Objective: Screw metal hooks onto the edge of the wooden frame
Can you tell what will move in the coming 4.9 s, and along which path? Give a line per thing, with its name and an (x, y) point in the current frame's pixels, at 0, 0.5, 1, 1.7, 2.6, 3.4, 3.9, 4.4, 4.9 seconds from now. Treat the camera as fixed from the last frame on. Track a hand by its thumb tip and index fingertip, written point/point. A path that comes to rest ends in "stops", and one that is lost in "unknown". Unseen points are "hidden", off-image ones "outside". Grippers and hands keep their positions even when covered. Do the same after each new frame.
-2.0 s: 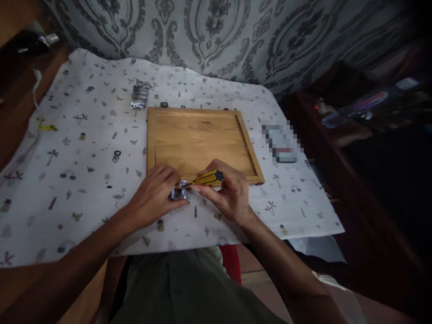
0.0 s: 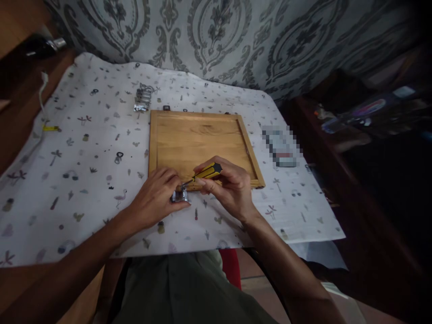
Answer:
yellow and black screwdriver: (202, 174) (201, 177) (202, 177) (206, 180) (203, 180) (202, 179) (201, 183) (203, 183) (205, 184)
right hand: (193, 179)/(196, 178) (189, 177)/(200, 182) (191, 178)/(201, 182) (198, 181)/(201, 182) (197, 185)/(192, 181) (197, 185)/(193, 182) (198, 191)/(191, 186) (195, 189)/(192, 185) (199, 189)/(195, 182)

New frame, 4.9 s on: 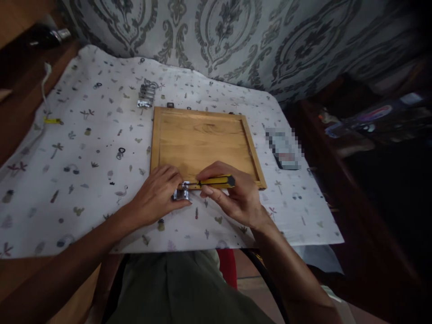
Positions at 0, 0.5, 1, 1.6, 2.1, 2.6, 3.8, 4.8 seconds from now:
yellow and black screwdriver: (209, 183) (220, 179) (223, 186) (220, 183) (215, 184) (211, 185) (224, 181) (220, 180)
right hand: (203, 188)/(198, 181) (213, 179)/(210, 178) (215, 188)/(212, 186) (211, 186)/(208, 183) (203, 190)/(203, 184) (200, 187)/(200, 185) (214, 180)/(213, 180) (212, 177)/(211, 177)

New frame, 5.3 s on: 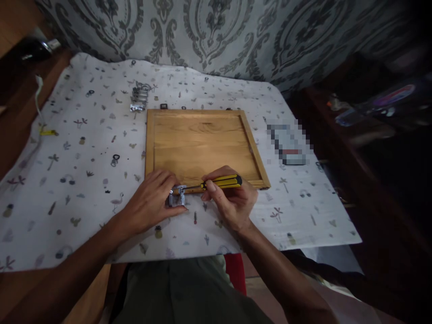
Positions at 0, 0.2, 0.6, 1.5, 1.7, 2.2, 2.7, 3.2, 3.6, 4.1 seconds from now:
yellow and black screwdriver: (213, 184) (212, 184) (211, 184) (200, 183) (199, 182) (202, 185) (198, 187) (195, 187) (212, 183) (203, 187)
right hand: (205, 180)/(205, 182) (204, 181)/(204, 182) (203, 182)/(202, 182) (186, 191)/(190, 185) (182, 186)/(193, 186) (195, 191)/(191, 176) (185, 194)/(189, 187) (180, 189)/(187, 189) (210, 182)/(206, 180) (198, 189)/(196, 187)

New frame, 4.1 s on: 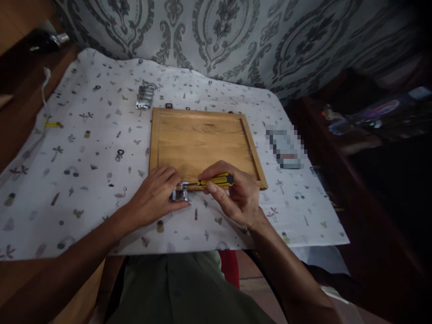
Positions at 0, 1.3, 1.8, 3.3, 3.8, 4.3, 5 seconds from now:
yellow and black screwdriver: (209, 182) (204, 190) (205, 189) hidden hidden (328, 261) (215, 185)
right hand: (205, 184)/(202, 182) (199, 194)/(195, 189) (201, 190)/(199, 187) unknown

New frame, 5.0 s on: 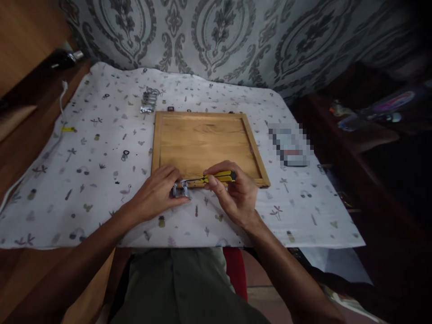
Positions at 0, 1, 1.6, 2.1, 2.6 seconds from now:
yellow and black screwdriver: (211, 179) (197, 172) (234, 164) (242, 172) (257, 169)
left hand: (188, 197)/(181, 186) (191, 196)/(181, 186) (189, 196)/(180, 187) (188, 196)/(179, 184) (132, 142)/(129, 139)
right hand: (208, 176)/(207, 177) (184, 170)/(195, 177) (227, 156)/(228, 163) (250, 159)/(246, 167) (268, 147)/(257, 153)

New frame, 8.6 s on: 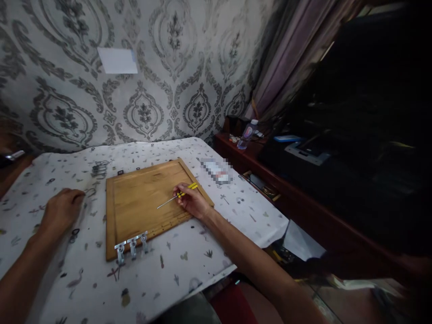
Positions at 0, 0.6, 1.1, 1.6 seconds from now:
left hand: (83, 193)/(85, 196) (87, 193)/(82, 191) (73, 199)/(74, 188) (86, 194)/(83, 192)

